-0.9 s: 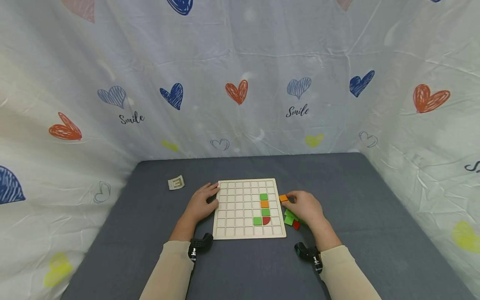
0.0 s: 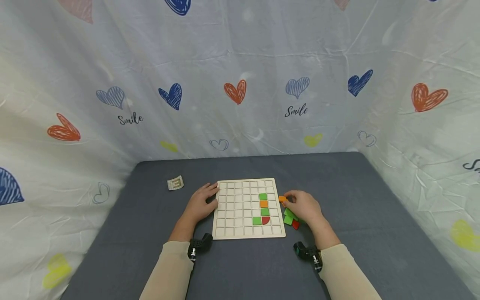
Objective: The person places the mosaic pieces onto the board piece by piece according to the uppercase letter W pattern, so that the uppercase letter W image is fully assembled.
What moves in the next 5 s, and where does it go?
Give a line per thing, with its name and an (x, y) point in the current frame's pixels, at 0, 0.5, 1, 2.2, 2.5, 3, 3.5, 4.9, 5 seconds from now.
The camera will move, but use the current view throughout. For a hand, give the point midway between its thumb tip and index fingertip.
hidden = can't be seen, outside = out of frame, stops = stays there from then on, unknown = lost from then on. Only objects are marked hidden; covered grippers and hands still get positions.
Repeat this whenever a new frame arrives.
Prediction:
orange square tile: (283, 198) (287, 194) (282, 189) (254, 210) (249, 216) (248, 222) stops
right hand: (283, 200) (287, 195) (283, 190) (253, 211) (249, 218) (249, 224) (248, 221) (295, 205) (298, 210)

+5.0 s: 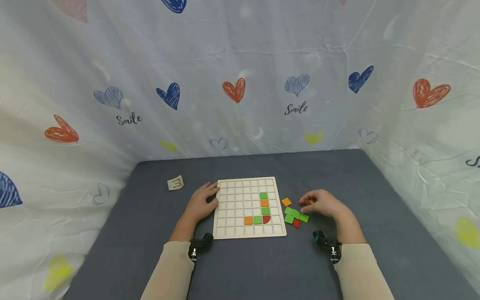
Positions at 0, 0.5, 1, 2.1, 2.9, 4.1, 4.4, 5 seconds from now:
green square tile: (304, 217) (304, 216) (301, 207) (299, 191) (273, 189) (251, 211) stops
right hand: (299, 209) (305, 217) (302, 208) (302, 194) (276, 193) (253, 210) stops

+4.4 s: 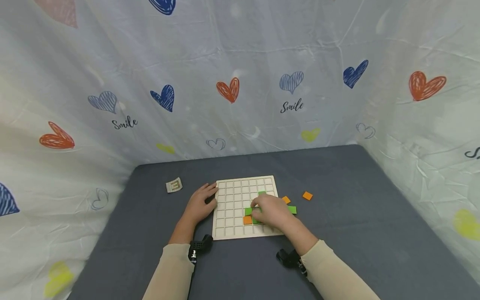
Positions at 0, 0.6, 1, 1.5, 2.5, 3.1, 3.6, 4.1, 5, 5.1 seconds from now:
orange square tile: (307, 196) (307, 196) (307, 196) (307, 196) (307, 197) (307, 197) (308, 194) (306, 186) (288, 177) (288, 175)
right hand: (250, 211) (248, 212) (260, 199) (282, 183) (309, 194) (308, 200) (311, 198) (308, 188) (290, 178) (289, 177)

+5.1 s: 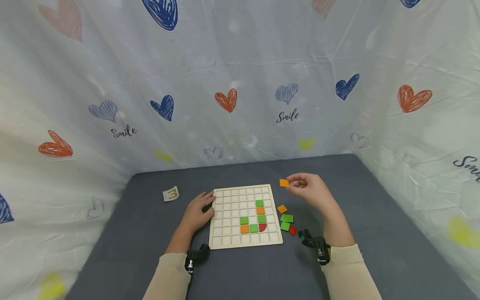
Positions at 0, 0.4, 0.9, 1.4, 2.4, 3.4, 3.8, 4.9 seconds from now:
orange square tile: (284, 182) (269, 183) (256, 187) (245, 202) (243, 213) stops
right hand: (285, 184) (271, 184) (256, 188) (245, 202) (243, 212) (264, 190) (287, 198) (290, 217)

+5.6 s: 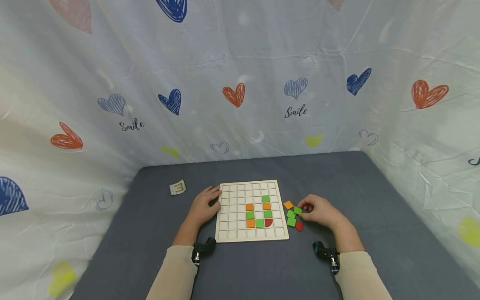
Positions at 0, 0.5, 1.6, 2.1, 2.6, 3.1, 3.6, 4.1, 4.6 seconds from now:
green square tile: (297, 210) (298, 201) (246, 215) (243, 222) stops
right hand: (298, 213) (298, 203) (246, 217) (242, 224) (240, 225) (242, 224) (265, 207) (289, 214) (299, 228)

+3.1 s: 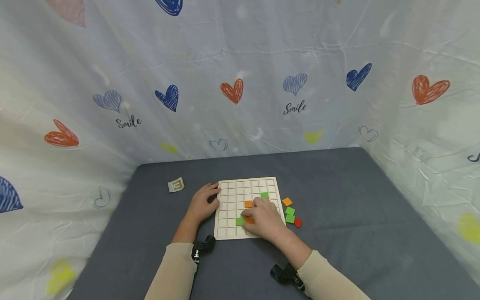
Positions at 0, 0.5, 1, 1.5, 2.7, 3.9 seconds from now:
red quarter-circle tile: (298, 223) (298, 223) (298, 223) (297, 222) (271, 202) (231, 223)
right hand: (240, 222) (264, 205) (288, 212) (298, 225) (271, 205) (229, 226)

